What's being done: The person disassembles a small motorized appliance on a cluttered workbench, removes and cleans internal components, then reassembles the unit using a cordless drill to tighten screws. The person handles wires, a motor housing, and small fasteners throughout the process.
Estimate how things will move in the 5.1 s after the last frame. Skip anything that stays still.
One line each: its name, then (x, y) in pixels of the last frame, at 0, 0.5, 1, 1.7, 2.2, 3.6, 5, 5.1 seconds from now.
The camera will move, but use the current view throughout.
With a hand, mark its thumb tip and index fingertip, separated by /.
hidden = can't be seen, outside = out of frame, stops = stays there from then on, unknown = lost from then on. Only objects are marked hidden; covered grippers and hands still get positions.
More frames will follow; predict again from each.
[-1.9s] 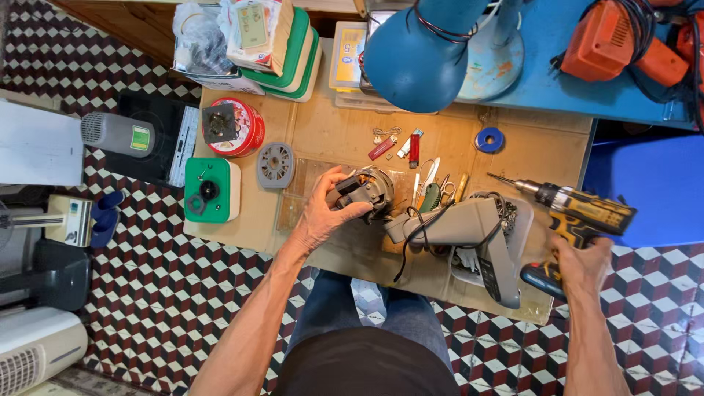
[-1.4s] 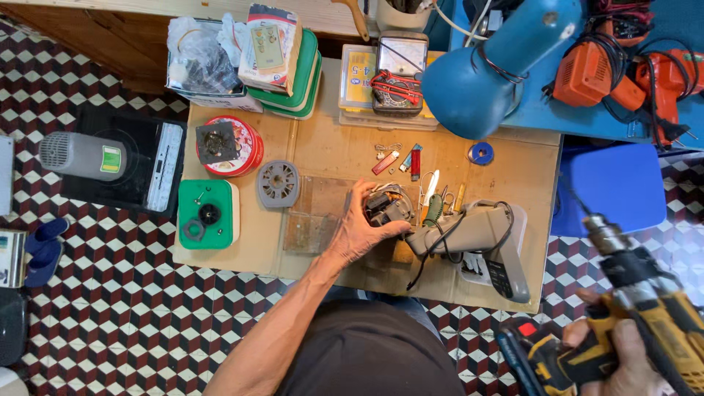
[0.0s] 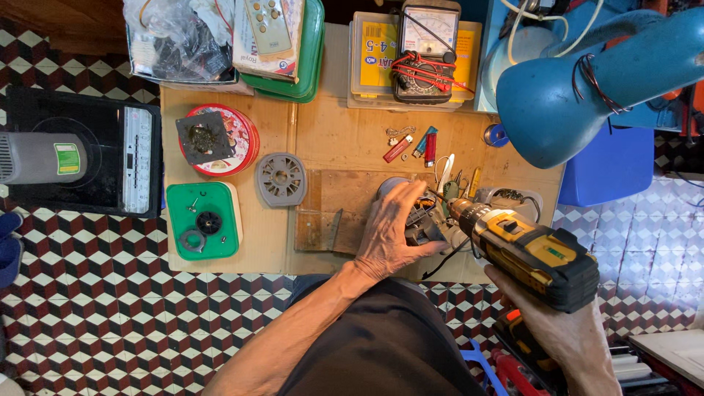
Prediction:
yellow and black cordless drill: (526, 249) (524, 263) (542, 274) (530, 264) (524, 260) (518, 244) (486, 211) (481, 212)
left hand: (443, 249)/(418, 189) (447, 248)/(423, 202) (442, 246)/(403, 200) (445, 247)/(427, 202) (446, 247)/(427, 203) (453, 243)/(405, 182) (431, 240)/(422, 174) (430, 243)/(422, 174)
right hand: (491, 277)/(503, 264) (490, 291)/(500, 272) (503, 298)/(513, 273) (497, 290)/(504, 268) (489, 282)/(501, 260) (489, 276)/(504, 252) (475, 250)/(496, 221) (471, 250)/(493, 222)

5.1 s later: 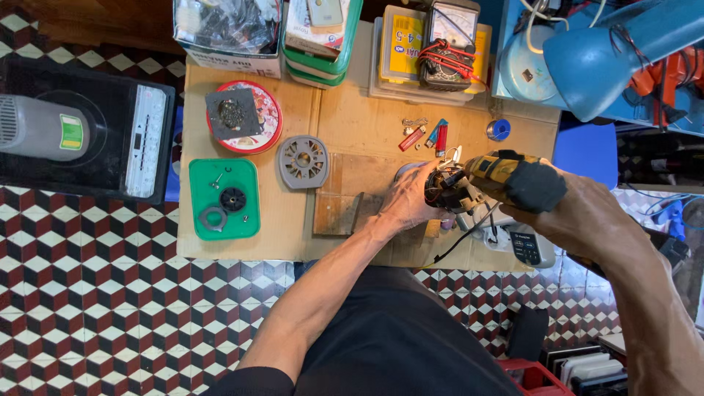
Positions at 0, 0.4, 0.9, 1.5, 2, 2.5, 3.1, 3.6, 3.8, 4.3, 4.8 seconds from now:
yellow and black cordless drill: (510, 179) (517, 177) (528, 183) (536, 195) (567, 303) (552, 287) (509, 280) (517, 294) (512, 296) (517, 295) (515, 290)
small metal electric motor: (443, 187) (450, 184) (453, 189) (452, 189) (450, 192) (439, 196) (450, 194) (440, 195) (438, 195) (439, 192) (446, 221)
grey appliance body with control panel and cord: (504, 219) (504, 219) (504, 219) (504, 219) (504, 219) (504, 219) (504, 219) (504, 219) (504, 219) (521, 197) (525, 191)
left hand: (452, 221)/(442, 156) (475, 208)/(456, 165) (476, 216)/(443, 168) (475, 216)/(449, 171) (462, 202)/(448, 171) (424, 177)/(418, 180) (430, 226)/(467, 157) (412, 213)/(461, 168) (413, 209)/(463, 171) (416, 204)/(458, 169) (436, 241)/(457, 199)
right hand: (504, 213)/(520, 189) (498, 207)/(510, 181) (497, 201)/(505, 185) (509, 215)/(527, 190) (527, 303)/(532, 296) (516, 291)/(520, 281) (483, 305)/(485, 286) (487, 307)/(491, 291) (483, 316)/(487, 292) (488, 313)/(489, 293) (489, 310)/(491, 290)

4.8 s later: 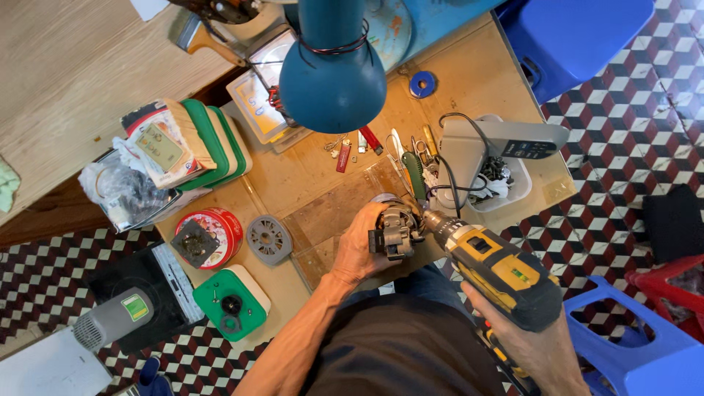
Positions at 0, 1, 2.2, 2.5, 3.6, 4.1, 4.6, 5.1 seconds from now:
yellow and black cordless drill: (495, 267) (518, 295) (436, 309) (440, 303) (456, 299) (465, 297) stops
right hand: (474, 303)/(468, 280) (493, 322)/(490, 301) (440, 324)/(455, 297) (440, 325)/(464, 281) (439, 331)/(461, 302) (443, 331)/(461, 309) stops

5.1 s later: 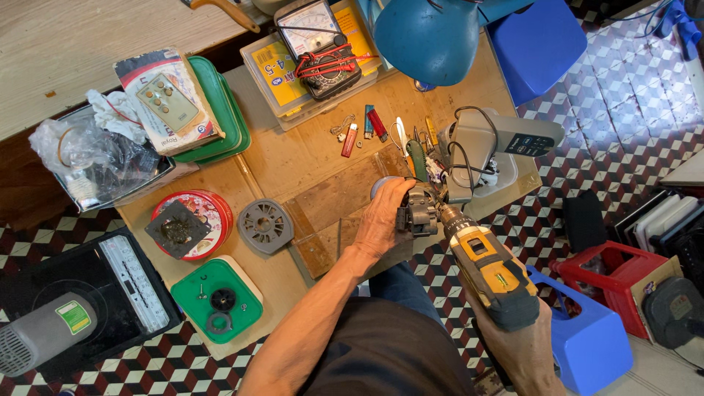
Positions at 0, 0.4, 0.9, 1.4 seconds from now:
yellow and black cordless drill: (489, 266) (488, 262) (468, 251) (476, 257)
right hand: (470, 298)/(481, 278) (468, 297)/(480, 277) (462, 280)/(462, 234) (456, 282)/(470, 247)

